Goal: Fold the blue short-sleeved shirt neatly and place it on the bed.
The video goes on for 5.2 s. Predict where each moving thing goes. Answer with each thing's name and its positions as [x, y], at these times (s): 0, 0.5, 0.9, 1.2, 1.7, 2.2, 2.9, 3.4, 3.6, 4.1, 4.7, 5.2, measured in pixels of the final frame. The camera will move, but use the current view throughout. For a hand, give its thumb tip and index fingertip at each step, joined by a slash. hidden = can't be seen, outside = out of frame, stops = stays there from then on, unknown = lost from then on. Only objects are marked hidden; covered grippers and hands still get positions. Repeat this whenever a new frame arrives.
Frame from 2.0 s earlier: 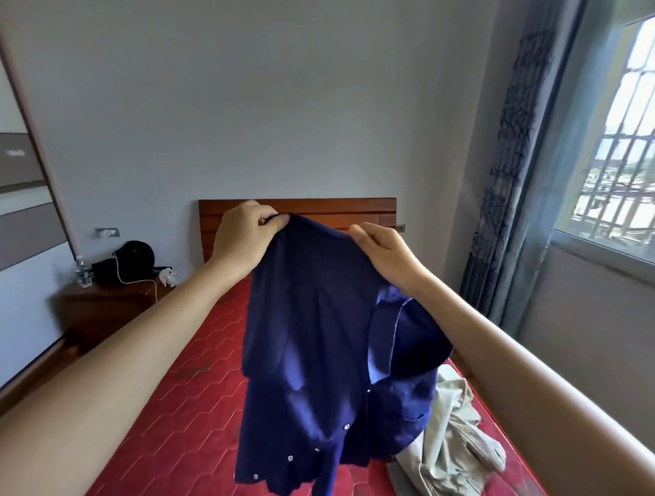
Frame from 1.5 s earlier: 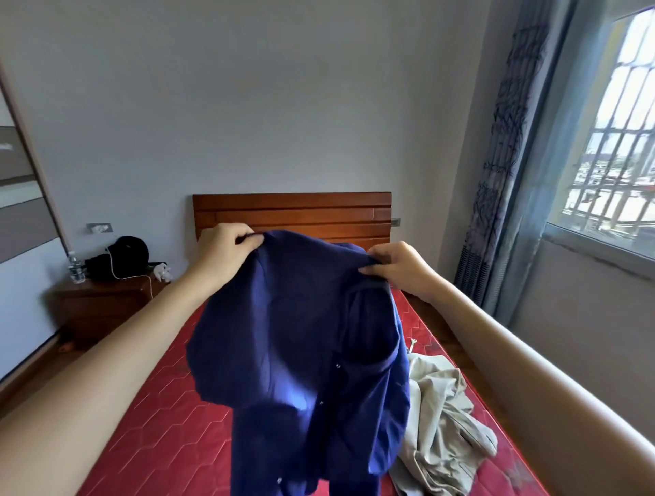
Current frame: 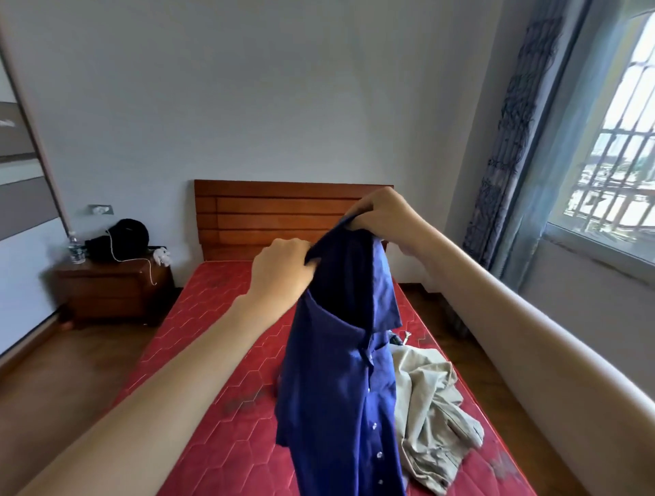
blue short-sleeved shirt: [338, 378] [329, 363] [312, 356] [311, 350] [329, 348] [323, 342] [298, 351] [316, 353] [327, 351] [348, 342] [359, 359] [325, 372]
left hand: [316, 252]/[313, 257] [295, 233]/[297, 230] [281, 256]/[291, 227] [272, 221]/[272, 211] [298, 226]/[284, 240] [306, 212]/[316, 217] [303, 223]/[316, 218] [307, 289]/[301, 291] [304, 302]/[302, 297] [318, 317]/[312, 334] [331, 334]/[311, 352] [271, 339]/[268, 337]
right hand: [351, 226]/[339, 224] [391, 242]/[393, 235] [373, 260]/[356, 237] [369, 231]/[367, 210] [351, 214]/[357, 214] [320, 224]/[318, 212] [309, 233]/[310, 212] [330, 226]/[330, 215] [347, 226]/[347, 217] [360, 230]/[361, 219] [371, 236]/[372, 224] [373, 259]/[375, 252]

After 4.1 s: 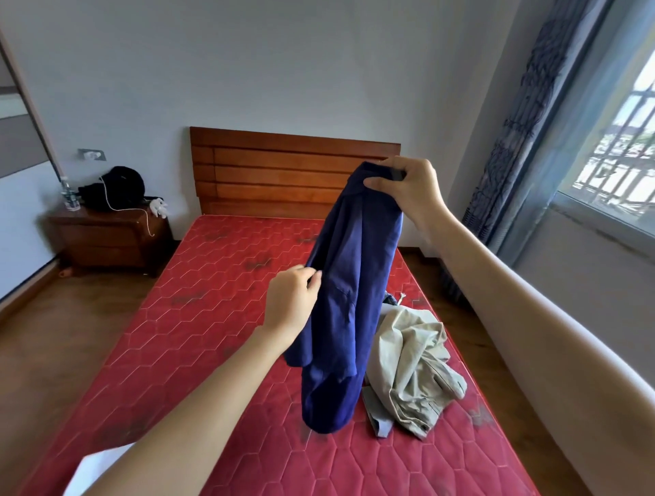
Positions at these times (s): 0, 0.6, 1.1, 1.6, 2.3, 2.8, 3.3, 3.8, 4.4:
blue short-sleeved shirt: [346, 297] [356, 313] [322, 324] [301, 367] outside [242, 465] [245, 437] [243, 416] [242, 406]
left hand: [317, 271]/[310, 287] [329, 287]/[308, 304] [268, 290]/[265, 288] [235, 357]/[239, 364] [169, 455]/[164, 475] [196, 434]/[188, 443] [204, 386]/[201, 395] [205, 370]/[206, 372] [199, 367]/[200, 367]
right hand: [366, 181]/[368, 169] [378, 188]/[380, 175] [378, 214]/[380, 206] [351, 277]/[353, 272] [298, 343]/[296, 334] [262, 373]/[262, 367] [259, 349]/[256, 346] [249, 339]/[248, 336] [248, 329]/[247, 327]

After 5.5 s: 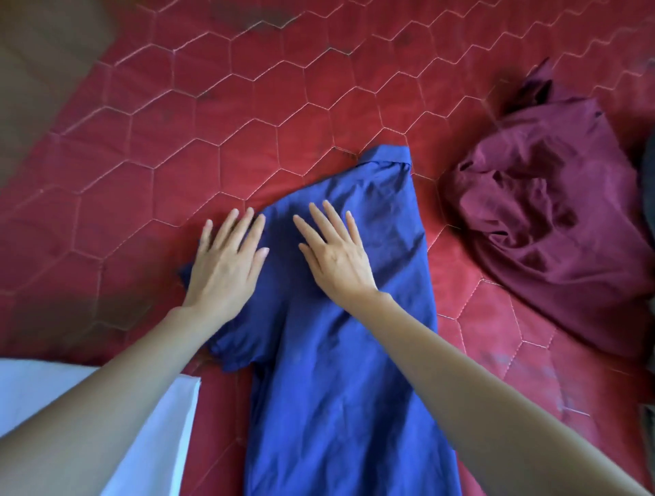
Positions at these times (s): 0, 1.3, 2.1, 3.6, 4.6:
blue short-sleeved shirt: [343, 353] [365, 367] [361, 324] [346, 361] [346, 361]
left hand: [262, 248]/[256, 222] [253, 319]/[233, 307] [157, 256]/[153, 254] [302, 310]/[288, 270] [274, 402]/[260, 357]
right hand: [305, 242]/[301, 215] [281, 288]/[280, 280] [205, 229]/[198, 217] [322, 233]/[322, 204] [424, 387]/[445, 353]

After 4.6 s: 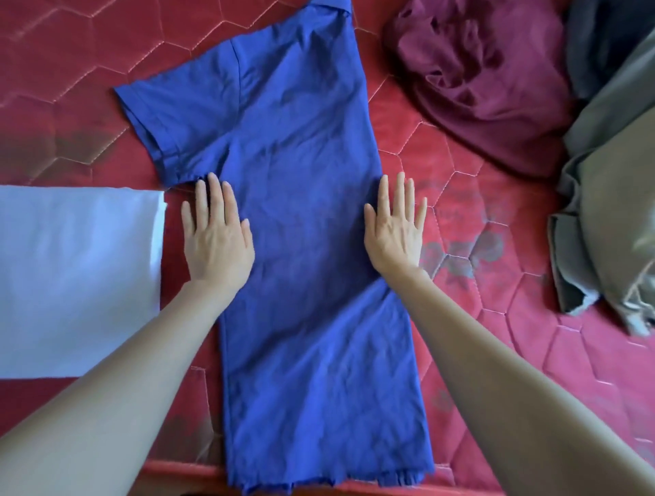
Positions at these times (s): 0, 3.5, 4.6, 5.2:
blue short-sleeved shirt: [307, 251] [302, 233] [295, 208] [295, 208]
left hand: [240, 224]/[222, 184] [212, 335]/[219, 340] [293, 317]/[286, 281] [272, 264]/[268, 228]
right hand: [371, 207]/[388, 180] [390, 351]/[414, 356] [303, 305]/[294, 272] [294, 251]/[292, 219]

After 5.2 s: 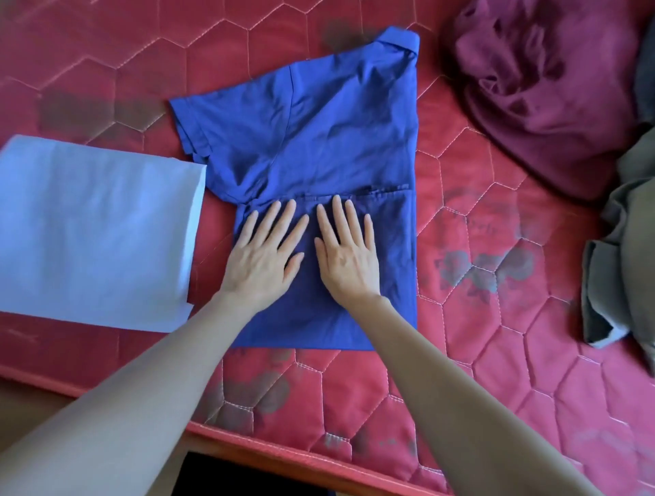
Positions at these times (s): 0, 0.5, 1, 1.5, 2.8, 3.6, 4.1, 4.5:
blue short-sleeved shirt: [327, 199] [327, 199] [335, 196] [334, 189] [335, 195] [325, 189] [324, 179] [324, 179]
left hand: [299, 249]/[299, 214] [263, 172]/[265, 143] [202, 120]/[183, 93] [256, 71]/[252, 52] [276, 152]/[257, 113] [251, 205]/[245, 166] [281, 210]/[272, 173] [282, 213]/[277, 174]
right hand: [321, 240]/[323, 208] [307, 205]/[325, 167] [221, 178]/[217, 145] [275, 150]/[285, 150] [266, 83]/[273, 79] [258, 82]/[256, 76] [240, 131]/[228, 104] [256, 84]/[253, 54]

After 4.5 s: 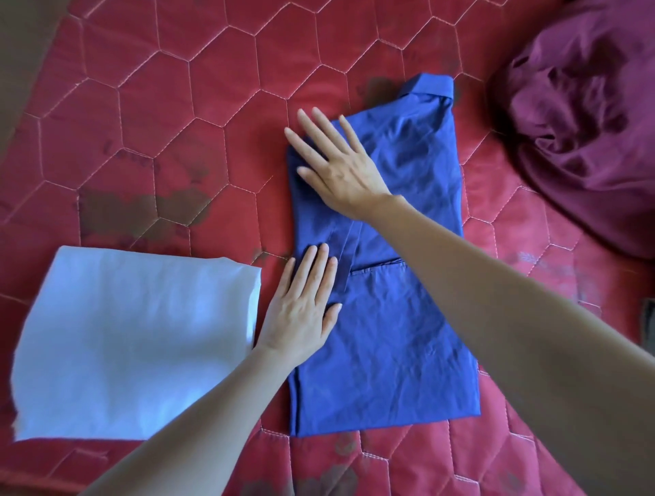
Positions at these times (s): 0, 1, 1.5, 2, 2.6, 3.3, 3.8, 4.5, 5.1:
blue short-sleeved shirt: [379, 261] [379, 261] [381, 269] [406, 390] [377, 292] [370, 278] stops
left hand: [336, 298]/[327, 255] [354, 430]/[349, 366] [312, 425]/[330, 391] outside [313, 239]/[318, 230] [348, 272]/[351, 234] [323, 296]/[301, 264] [321, 202]/[316, 169] [315, 285]/[293, 252]
right hand: [303, 166]/[297, 132] [406, 432]/[406, 380] [459, 399]/[438, 382] outside [451, 237]/[456, 226] [388, 247]/[390, 219] [415, 289]/[429, 258] [414, 190]/[428, 162] [426, 276]/[445, 244]

